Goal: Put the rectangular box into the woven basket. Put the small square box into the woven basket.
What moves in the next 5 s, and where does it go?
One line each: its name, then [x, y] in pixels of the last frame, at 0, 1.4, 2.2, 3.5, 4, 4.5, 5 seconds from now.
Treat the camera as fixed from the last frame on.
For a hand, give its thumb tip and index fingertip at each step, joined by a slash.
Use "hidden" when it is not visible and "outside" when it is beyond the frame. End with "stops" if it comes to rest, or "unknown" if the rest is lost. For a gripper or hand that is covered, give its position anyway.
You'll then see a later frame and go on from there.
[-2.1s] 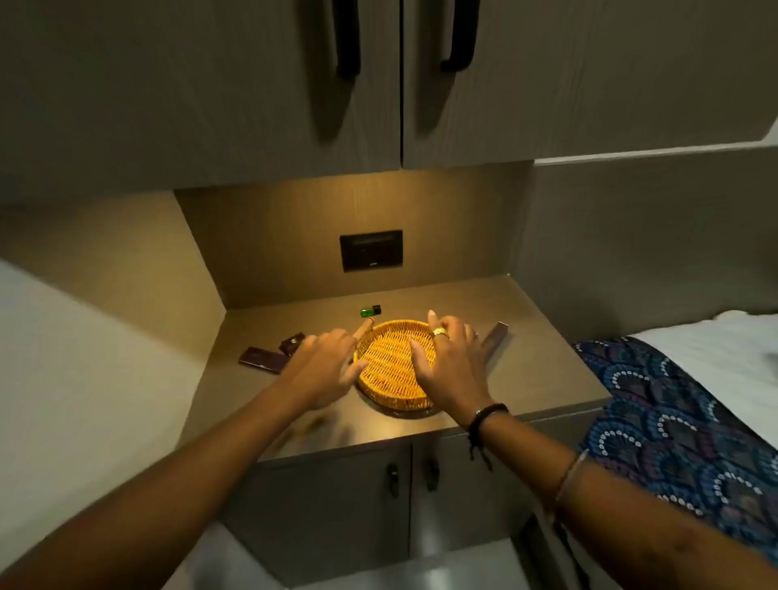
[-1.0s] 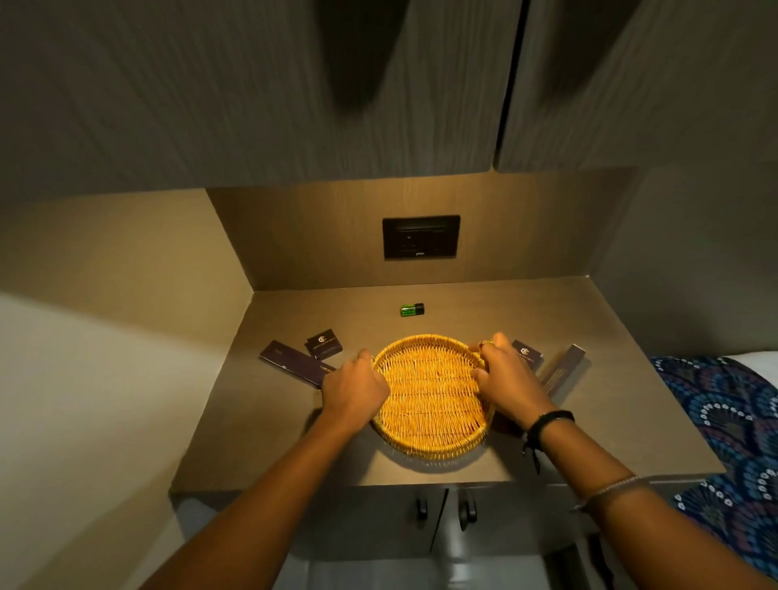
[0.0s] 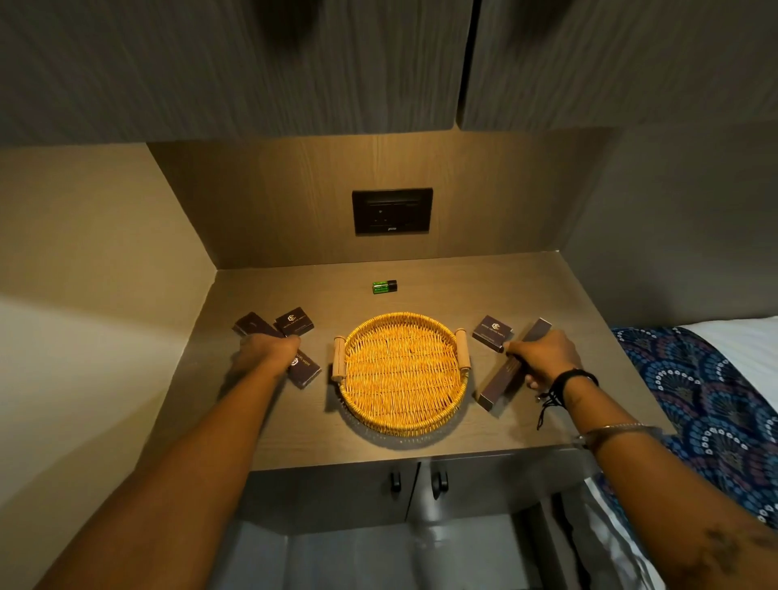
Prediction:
long flat brown box: [277, 349] [370, 354] [368, 355] [362, 349] [365, 358] stops
long narrow brown box: [513, 364] [441, 338] [428, 349] [426, 357] [427, 359] [421, 348] [421, 348]
left hand: [297, 341]/[272, 352] [380, 359]/[370, 349] [378, 362]/[367, 350] [370, 371]/[367, 351] [385, 342]/[361, 328] [298, 342]/[277, 320] [302, 338]/[285, 319]
right hand: [507, 343]/[521, 349] [412, 319]/[442, 309] [407, 334]/[434, 333] [410, 342]/[437, 343] [413, 325]/[444, 334] [485, 349]/[504, 334] [485, 344]/[500, 328]

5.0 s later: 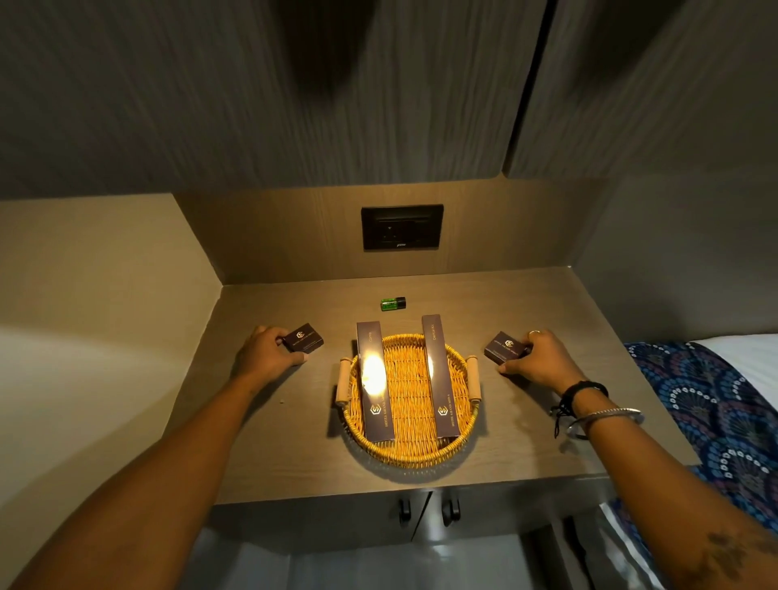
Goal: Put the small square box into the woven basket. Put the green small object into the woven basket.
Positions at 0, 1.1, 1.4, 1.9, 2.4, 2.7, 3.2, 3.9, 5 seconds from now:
small square brown box: [303, 339] [402, 359] [406, 372] [409, 380] [400, 381] stops
small square brown box: [504, 349] [409, 409] stops
small green bottle: [393, 304] [393, 304] [393, 304] [393, 304] [393, 304] [388, 303] [378, 299] hidden [403, 350]
left hand: [307, 358]/[290, 338] [400, 379]/[395, 340] [404, 391]/[397, 354] [414, 377]/[413, 357] [353, 322]/[340, 299] [333, 332]/[315, 300] [337, 338]/[324, 310] [346, 345]/[336, 331] [346, 364]/[331, 390]
right hand: [496, 367]/[511, 350] [416, 427]/[410, 385] [422, 432]/[416, 386] [419, 386]/[427, 358] [399, 302]/[396, 282] [390, 304]/[393, 301] [380, 307]/[386, 300] [395, 351]/[404, 351] [473, 353]/[471, 369]

